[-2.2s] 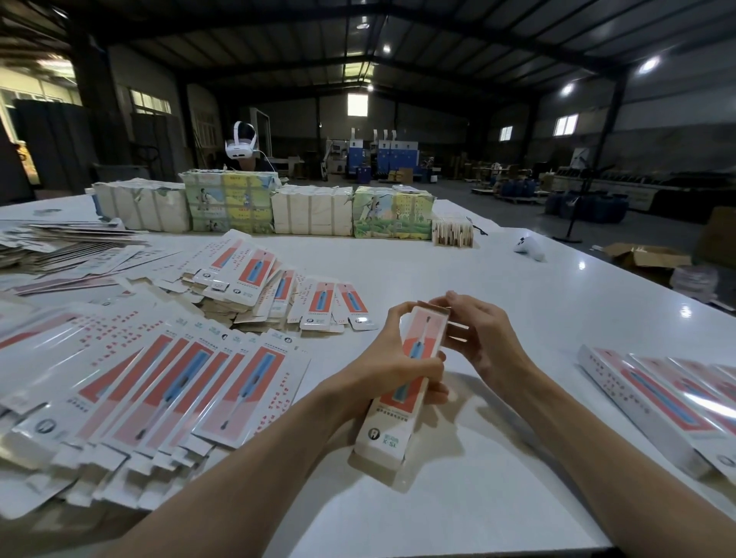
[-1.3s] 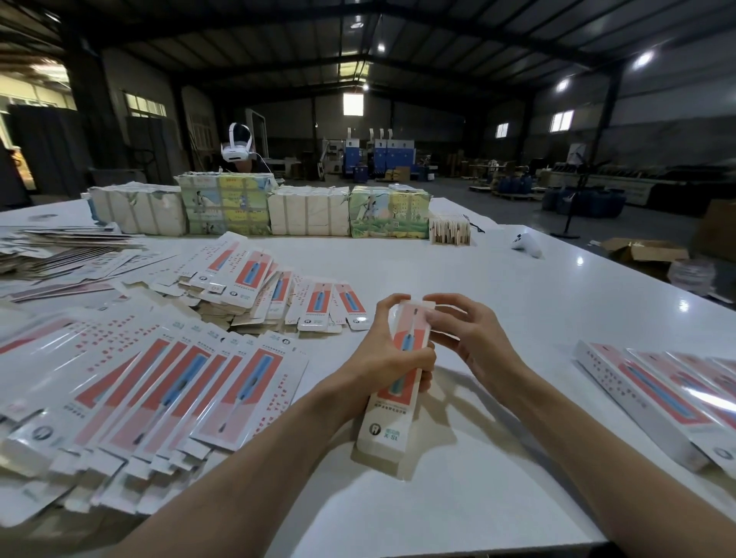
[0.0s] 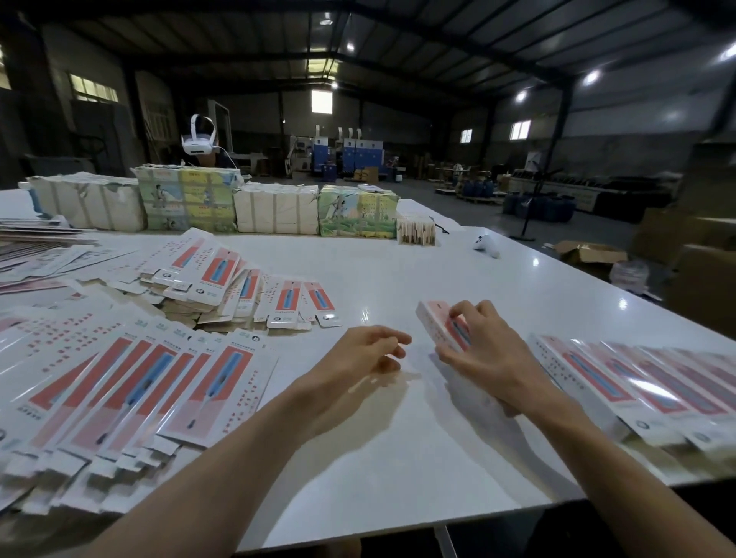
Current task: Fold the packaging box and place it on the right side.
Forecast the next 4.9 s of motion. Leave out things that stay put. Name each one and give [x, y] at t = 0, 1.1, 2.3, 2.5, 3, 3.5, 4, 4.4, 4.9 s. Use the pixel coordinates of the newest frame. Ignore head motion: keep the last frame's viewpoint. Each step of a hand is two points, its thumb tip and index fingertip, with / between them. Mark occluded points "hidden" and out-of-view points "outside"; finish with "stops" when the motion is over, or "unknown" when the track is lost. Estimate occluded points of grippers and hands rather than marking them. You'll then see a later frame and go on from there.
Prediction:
white and red toothbrush packaging box: [462, 343] [577, 379] stops
white and red toothbrush packaging box: [221, 385] [221, 385] [394, 311] [390, 299] [346, 331] [386, 366] [375, 355] stops
left hand: [392, 334]/[410, 341] [312, 338]/[279, 340] [358, 279]/[355, 296] [300, 270]/[340, 291] [323, 290]/[349, 301] [364, 309]/[380, 337] [378, 306]/[404, 337] [365, 308]/[392, 322] [414, 333]/[379, 284]
right hand: [431, 346]/[446, 316] [413, 330]/[418, 338] [437, 302]/[428, 300] [444, 299]/[438, 301] [377, 325]/[381, 335] [393, 313]/[393, 312] [403, 296]/[402, 288] [395, 304]/[402, 292] [396, 302]/[392, 292]

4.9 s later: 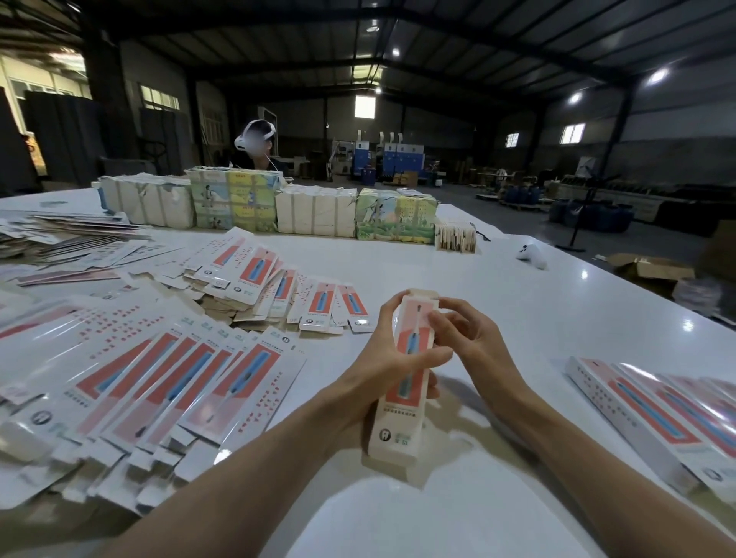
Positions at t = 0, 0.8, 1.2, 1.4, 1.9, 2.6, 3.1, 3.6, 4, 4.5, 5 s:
white and red toothbrush packaging box: [407, 374] [398, 381] [398, 382] [401, 386] [399, 377] [413, 374] [439, 359] [693, 434] [606, 392] stops
left hand: [451, 347]/[414, 292] [449, 366]/[427, 302] [450, 375]/[424, 295] [449, 376]/[428, 296] [438, 365]/[420, 300] [439, 354]/[418, 333] [400, 294]/[438, 322] [442, 360]/[459, 366] [441, 364]/[457, 375] [416, 362]/[406, 370] [267, 429]/[227, 363]
right hand: [432, 312]/[428, 302] [453, 303]/[430, 305] [450, 310]/[437, 308] [450, 312]/[435, 314] [433, 317]/[425, 311] [442, 318]/[438, 315] [402, 340]/[420, 317] [579, 390]/[589, 372] [486, 329]/[494, 320] [440, 333]/[432, 336] [438, 335]/[428, 341]

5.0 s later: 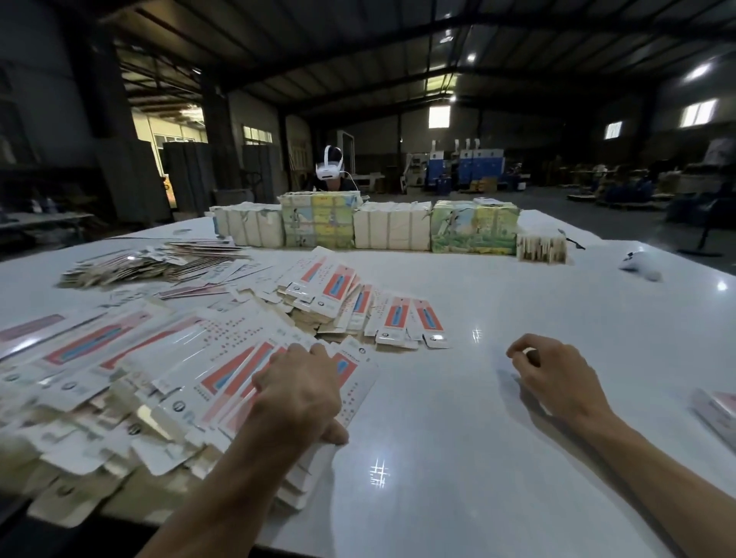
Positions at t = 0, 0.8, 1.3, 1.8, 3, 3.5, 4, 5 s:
white and red toothbrush packaging box: [331, 391] [488, 342] [500, 321] [440, 343] [463, 365] [468, 381] [467, 390] [471, 402]
left hand: [348, 434]/[314, 370] [479, 335]/[471, 323] [418, 287]/[438, 313] [431, 326]/[436, 317] [457, 321]/[483, 353] [477, 315]/[482, 312] [510, 379]/[477, 316] [517, 397]/[498, 313]
right hand: [521, 353]/[508, 359] [580, 308]/[541, 330] [554, 329]/[562, 318] [489, 332]/[492, 364] [487, 335]/[498, 303] [494, 329]/[492, 304] [505, 323]/[498, 316] [522, 333]/[507, 330]

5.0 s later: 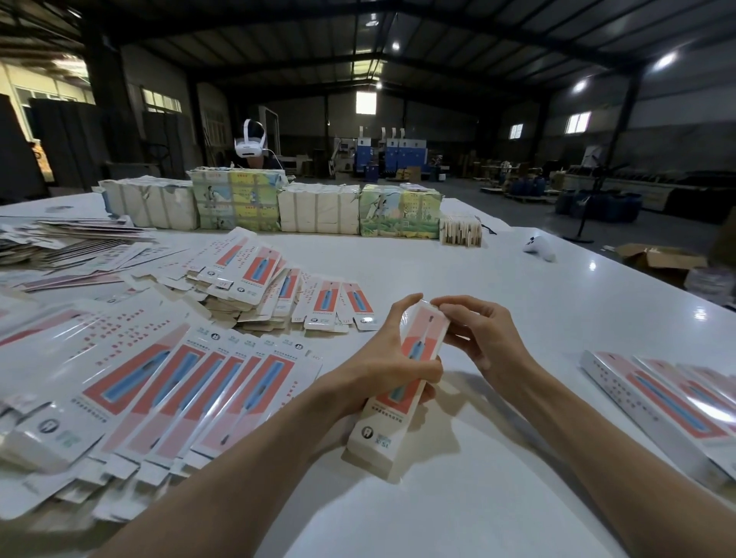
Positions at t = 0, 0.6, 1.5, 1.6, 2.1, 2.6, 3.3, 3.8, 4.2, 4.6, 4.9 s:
white and red toothbrush packaging box: [401, 382] [392, 380] [432, 346] [436, 337] [633, 410] [657, 417] stops
white and red toothbrush packaging box: [262, 394] [262, 394] [262, 394] [262, 394] [262, 394] [262, 394] [261, 398] [379, 311] [427, 332] [408, 296] [387, 318]
left hand: [443, 373]/[425, 292] [433, 366]/[410, 297] [433, 318]/[444, 322] [430, 308]/[447, 319] [439, 372]/[455, 377] [434, 374]/[456, 379] [297, 458]/[248, 396] [379, 308]/[370, 272] [417, 330]/[410, 308] [374, 273]/[385, 287] [370, 296]/[381, 290]
right hand: [447, 311]/[433, 309] [428, 312]/[421, 306] [425, 305]/[425, 317] [415, 310]/[424, 315] [561, 387]/[584, 367] [529, 338]/[543, 324] [453, 342]/[453, 352] [469, 306]/[454, 319] [473, 314]/[474, 309] [449, 315]/[454, 315] [423, 317]/[415, 353]

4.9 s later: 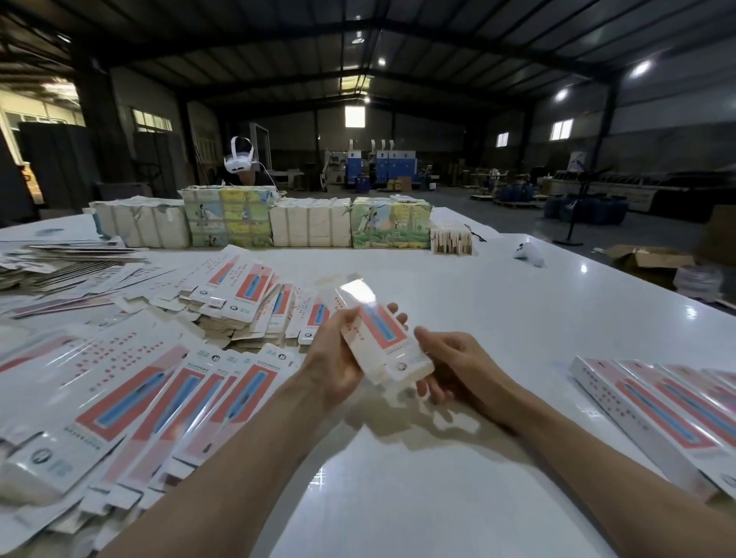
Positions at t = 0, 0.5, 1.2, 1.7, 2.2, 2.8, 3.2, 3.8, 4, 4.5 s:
white and red toothbrush packaging box: [379, 331] [402, 379] [392, 360] [409, 376] [398, 388] [393, 400] [394, 404] [392, 394] [390, 394] [414, 385]
left hand: [362, 309]/[373, 303] [393, 316]/[418, 353] [392, 317]/[417, 349] [399, 324]/[398, 297] [442, 369]/[404, 308] [444, 382]/[421, 319] [443, 390]/[422, 321] [437, 375]/[415, 310] [435, 371]/[410, 310] [426, 328]/[433, 344]
right hand: [415, 329]/[409, 365] [432, 326]/[429, 313] [429, 313]/[443, 295] [429, 319]/[435, 308] [426, 320]/[420, 317] [444, 306]/[422, 319] [437, 324]/[429, 325] [430, 324]/[421, 315] [423, 326]/[415, 317] [433, 323]/[433, 310]

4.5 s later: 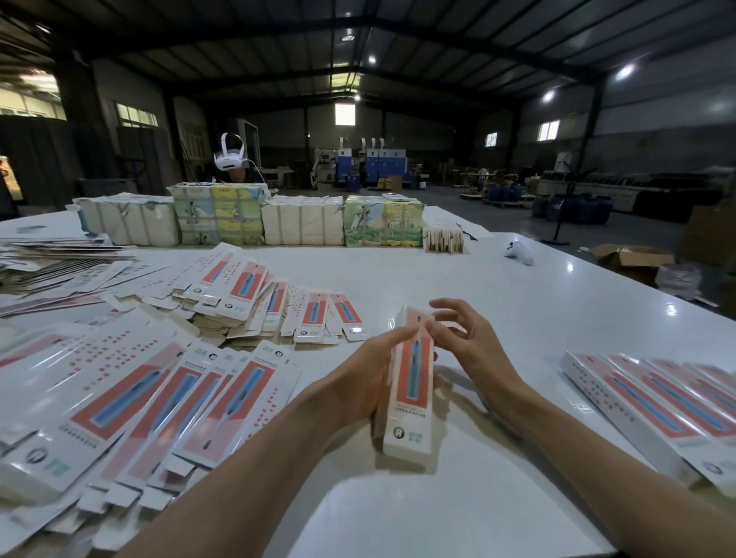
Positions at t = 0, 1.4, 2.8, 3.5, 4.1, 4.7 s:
white and red toothbrush packaging box: [411, 380] [651, 425] [648, 408] stops
white and red toothbrush packaging box: [238, 400] [238, 400] [247, 405] [399, 326] [368, 340] [395, 378]
left hand: [422, 324]/[428, 340] [420, 374]/[435, 381] [281, 441]/[228, 406] [391, 301]/[380, 302] [355, 309]/[364, 307] [383, 319]/[402, 344]
right hand: [429, 319]/[428, 307] [588, 370]/[590, 356] [426, 346]/[414, 352] [446, 310]/[444, 302] [386, 346]/[400, 354] [413, 319]/[411, 311]

